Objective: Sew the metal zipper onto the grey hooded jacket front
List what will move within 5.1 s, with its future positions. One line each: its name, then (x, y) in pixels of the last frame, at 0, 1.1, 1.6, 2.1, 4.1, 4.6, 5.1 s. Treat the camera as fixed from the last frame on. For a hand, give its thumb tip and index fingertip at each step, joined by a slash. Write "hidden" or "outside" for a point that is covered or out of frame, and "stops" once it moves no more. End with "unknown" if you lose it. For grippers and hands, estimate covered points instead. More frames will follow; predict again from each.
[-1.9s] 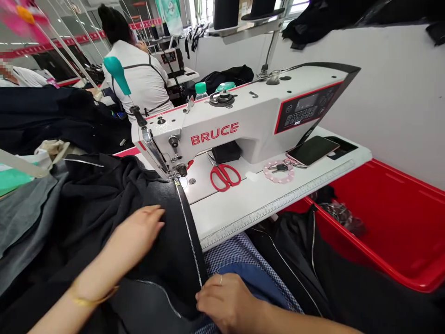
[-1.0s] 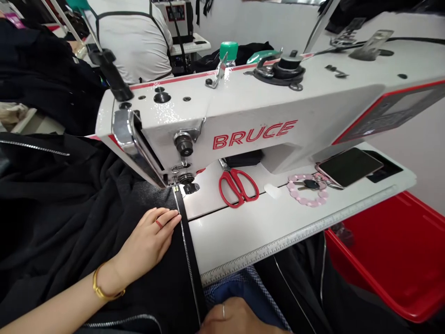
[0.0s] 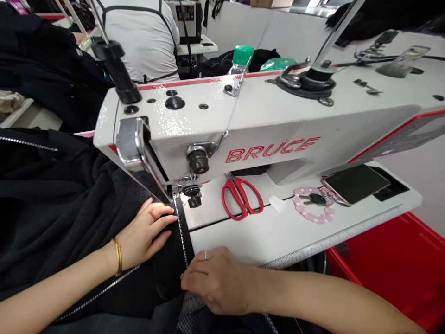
dark grey hooded jacket with metal zipper: (80, 218) (37, 278) outside hidden hidden hidden outside
left hand: (165, 230)/(177, 221) outside outside unknown
right hand: (191, 285)/(182, 288) (162, 278)/(172, 273) outside unknown

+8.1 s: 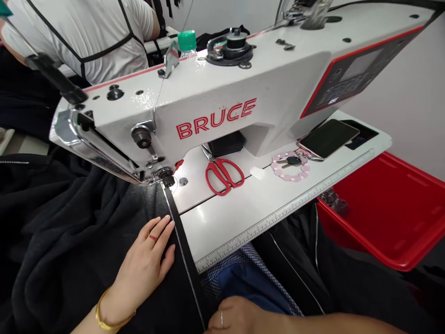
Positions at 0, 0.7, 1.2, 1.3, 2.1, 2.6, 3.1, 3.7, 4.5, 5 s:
dark grey hooded jacket with metal zipper: (83, 246) (72, 231) (60, 243) (54, 244) (78, 227) (78, 241) (66, 248) (85, 232) stops
left hand: (171, 242)/(175, 222) (164, 216)/(167, 206) (170, 241)/(172, 214) (165, 233)/(168, 208) (84, 258)/(94, 222) (84, 234)/(89, 210) (196, 266)/(190, 248) (163, 274)/(179, 263) (172, 271)/(183, 263) (175, 268)/(185, 261)
right hand: outside (200, 284)/(200, 287) (187, 252)/(183, 257) (184, 243)/(181, 247) (184, 239)/(186, 242) (180, 207)/(178, 211) (184, 238)/(180, 236) (192, 247)/(181, 247) (189, 267)/(186, 257) (188, 256)/(187, 255)

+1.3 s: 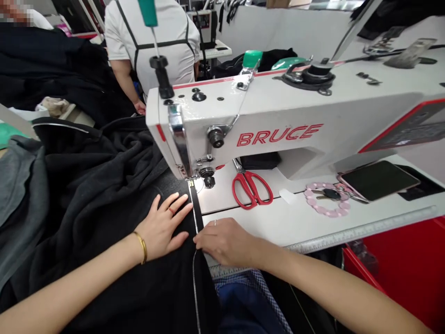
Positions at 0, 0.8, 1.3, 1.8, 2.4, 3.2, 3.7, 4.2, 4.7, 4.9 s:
dark grey hooded jacket with metal zipper: (97, 209) (120, 200) (115, 213) (108, 216) (125, 206) (122, 207) (123, 205) (117, 201) (114, 198) (114, 197)
left hand: (183, 229)/(191, 206) (116, 229)/(129, 200) (120, 207)/(126, 187) (213, 272)/(214, 252) (180, 269)/(195, 263) (187, 269)/(198, 264) (193, 266)/(201, 263) (193, 228)/(196, 228) (192, 215)/(197, 210) (191, 215)/(198, 211)
right hand: (203, 245)/(198, 248) (204, 241)/(203, 245) (203, 208)/(199, 212) (203, 240)/(199, 237) (209, 252)/(198, 248) (205, 271)/(202, 260) (206, 259)/(204, 258) (202, 222)/(202, 224) (206, 205)/(197, 209) (207, 206)/(201, 211)

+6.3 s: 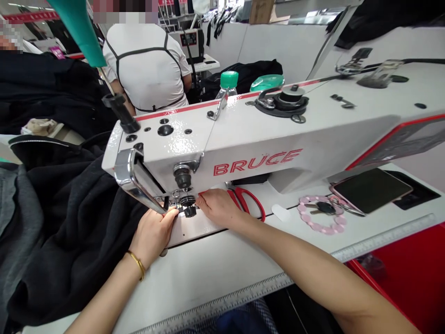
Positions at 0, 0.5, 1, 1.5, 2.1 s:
dark grey hooded jacket with metal zipper: (63, 223) (47, 224) (37, 271) outside (3, 332)
left hand: (172, 215)/(174, 219) (150, 225)/(154, 212) outside/(102, 322) outside outside
right hand: (190, 196)/(199, 204) (193, 204)/(199, 209) outside outside outside

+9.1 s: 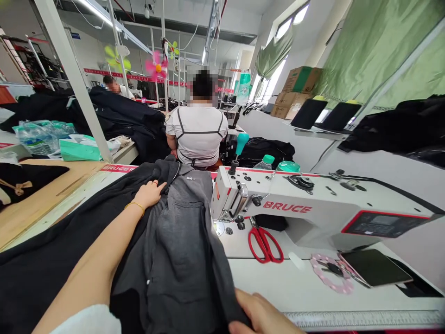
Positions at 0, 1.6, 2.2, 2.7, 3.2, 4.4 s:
dark grey hooded jacket with metal zipper: (153, 250) (121, 259) (132, 259) (138, 266) (131, 274) (133, 274)
left hand: (166, 195)/(167, 185) outside outside outside outside outside
right hand: (227, 326)/(219, 321) outside outside outside outside outside

